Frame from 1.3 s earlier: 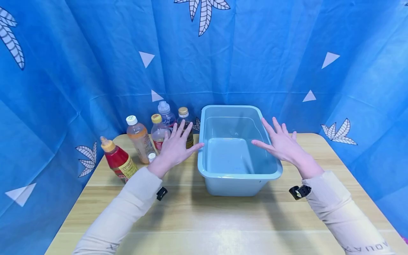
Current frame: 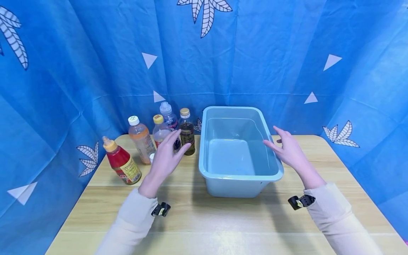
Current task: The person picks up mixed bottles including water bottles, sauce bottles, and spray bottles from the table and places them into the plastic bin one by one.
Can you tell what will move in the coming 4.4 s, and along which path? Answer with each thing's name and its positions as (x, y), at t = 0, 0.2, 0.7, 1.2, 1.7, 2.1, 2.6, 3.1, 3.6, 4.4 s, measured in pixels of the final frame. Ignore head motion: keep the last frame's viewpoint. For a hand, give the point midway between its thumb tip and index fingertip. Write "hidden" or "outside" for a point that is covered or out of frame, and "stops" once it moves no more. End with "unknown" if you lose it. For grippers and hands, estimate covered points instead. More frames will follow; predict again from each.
small clear bottle with white cap: (152, 159) (152, 159) (152, 159) (152, 159) (152, 159) (155, 164) (155, 164) (156, 164) (158, 167) (167, 166)
left hand: (182, 136) (177, 140) (164, 148) (154, 152) (152, 154) (151, 154) (150, 154) (151, 155) (151, 156) (161, 155)

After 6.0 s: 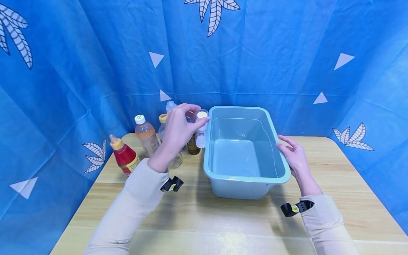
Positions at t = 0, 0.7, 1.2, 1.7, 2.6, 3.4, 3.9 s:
small clear bottle with white cap: (201, 131) (223, 115) (232, 113) (237, 117) (245, 126) (248, 138) (248, 138)
left hand: (202, 113) (228, 96) (237, 94) (239, 100) (246, 113) (250, 121) (251, 125)

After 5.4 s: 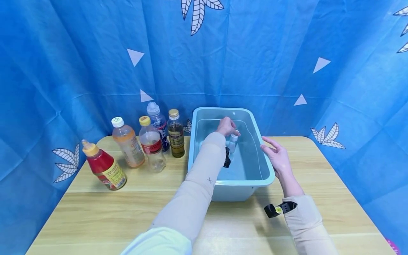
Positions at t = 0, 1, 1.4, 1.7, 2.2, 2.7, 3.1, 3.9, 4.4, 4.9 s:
left hand: (236, 130) (235, 117) (239, 117) (240, 117) (243, 113) (240, 116) (230, 118) (201, 130) (181, 139) (160, 140)

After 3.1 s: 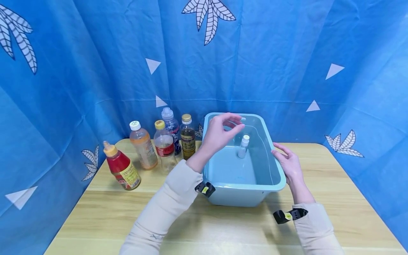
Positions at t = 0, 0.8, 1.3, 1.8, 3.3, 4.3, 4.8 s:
left hand: (241, 122) (213, 134) (193, 142) (173, 142) (157, 126) (160, 124) (160, 124)

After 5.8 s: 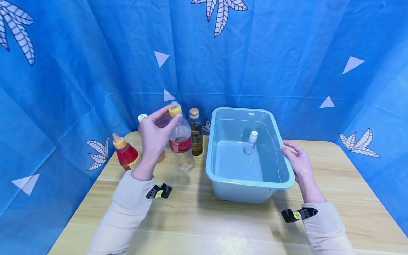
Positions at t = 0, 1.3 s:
empty cola bottle with red label and yellow cap: (181, 142) (204, 112)
left hand: (174, 109) (206, 66)

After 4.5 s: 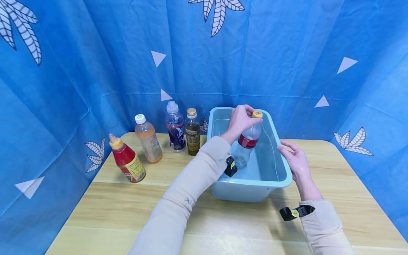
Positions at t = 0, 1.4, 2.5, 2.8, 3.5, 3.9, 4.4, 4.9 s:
left hand: (256, 116) (263, 120) (261, 114) (259, 110) (243, 112) (231, 116) (214, 121) (196, 129)

